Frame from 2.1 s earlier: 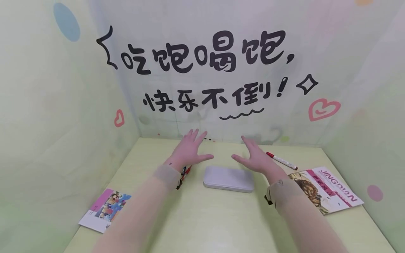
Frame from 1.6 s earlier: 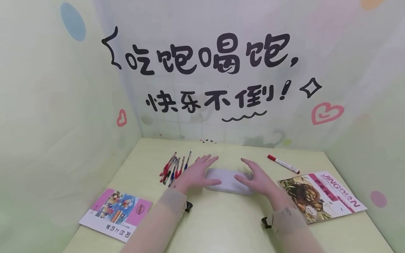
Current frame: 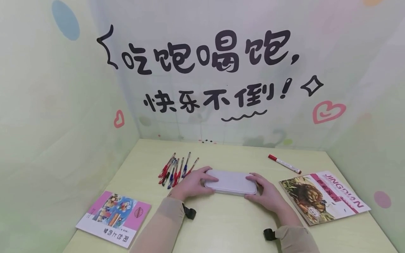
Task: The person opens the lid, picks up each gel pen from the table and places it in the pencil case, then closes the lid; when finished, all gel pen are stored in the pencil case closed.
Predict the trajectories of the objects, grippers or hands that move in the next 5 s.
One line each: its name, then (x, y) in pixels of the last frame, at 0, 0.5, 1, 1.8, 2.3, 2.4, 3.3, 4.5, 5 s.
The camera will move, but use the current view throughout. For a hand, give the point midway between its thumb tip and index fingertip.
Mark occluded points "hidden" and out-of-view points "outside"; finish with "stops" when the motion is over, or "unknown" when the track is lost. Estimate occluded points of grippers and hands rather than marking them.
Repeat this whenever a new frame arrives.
pale lilac pencil case: (231, 183) (232, 182) (233, 182) (231, 180) (230, 175) stops
red gel pen: (166, 165) (166, 165) (166, 165) (166, 165) (166, 165) (166, 165) (166, 165) (173, 161) (202, 156)
left hand: (217, 188) (217, 181) (212, 172) (209, 163) (208, 163) (207, 162) (162, 168) (170, 167) (197, 161)

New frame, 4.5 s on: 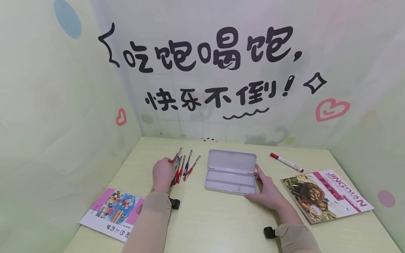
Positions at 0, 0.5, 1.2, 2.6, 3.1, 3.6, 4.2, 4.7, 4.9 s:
red gel pen: (174, 159) (203, 154) (235, 174) (229, 180) stops
red gel pen: (169, 169) (169, 169) (169, 169) (169, 169) hidden hidden (173, 162) (191, 158) (200, 159)
left hand: (172, 165) (199, 159) (222, 178) (204, 163) (173, 161) (169, 173) (172, 170) (191, 162) (200, 163)

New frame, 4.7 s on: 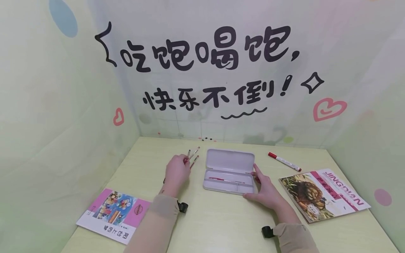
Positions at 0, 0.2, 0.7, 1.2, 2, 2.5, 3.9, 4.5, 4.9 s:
red gel pen: (189, 158) (198, 159) (232, 172) (228, 179) stops
black gel pen: (170, 171) (170, 171) (170, 171) (170, 171) (170, 171) hidden (173, 165) (186, 160) (208, 161)
left hand: (189, 162) (198, 163) (222, 175) (227, 181) (220, 172) (190, 161) (172, 175) (186, 162) (209, 165)

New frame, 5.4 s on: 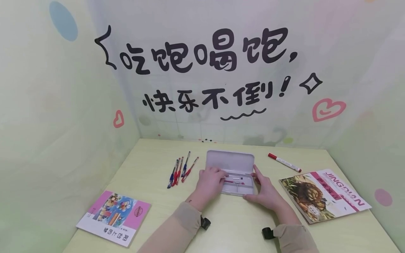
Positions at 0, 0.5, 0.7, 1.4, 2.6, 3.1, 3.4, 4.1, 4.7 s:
blue gel pen: (173, 174) (173, 174) (173, 174) hidden (175, 168) (176, 164) (189, 162) (235, 175) (228, 180)
left hand: (227, 179) (230, 182) (228, 179) (189, 164) (173, 172) (176, 166) (191, 163) (226, 176) (230, 182)

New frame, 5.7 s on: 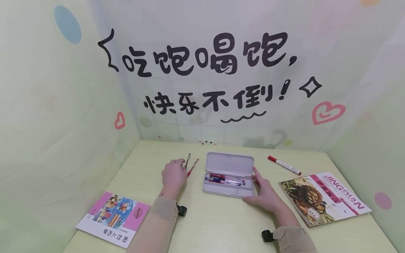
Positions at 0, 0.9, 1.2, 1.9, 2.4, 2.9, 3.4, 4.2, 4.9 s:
red gel pen: hidden (174, 170) (175, 168) (193, 158) (216, 168) (230, 178) (227, 180) stops
left hand: (185, 165) (173, 175) (174, 174) (193, 162) (216, 171) (227, 180) (227, 182) (201, 166) (186, 169)

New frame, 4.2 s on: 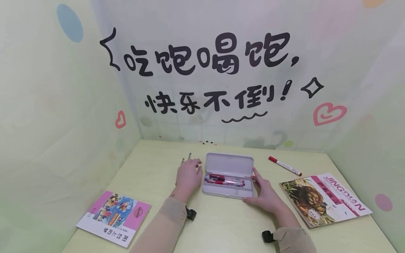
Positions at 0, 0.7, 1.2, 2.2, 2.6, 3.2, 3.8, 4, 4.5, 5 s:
blue gel pen: (186, 166) (186, 166) (186, 166) (203, 158) (226, 167) (234, 180) stops
left hand: (202, 166) (187, 169) (187, 173) (202, 164) (220, 173) (227, 181) (222, 175) (208, 167) (180, 171) (178, 179)

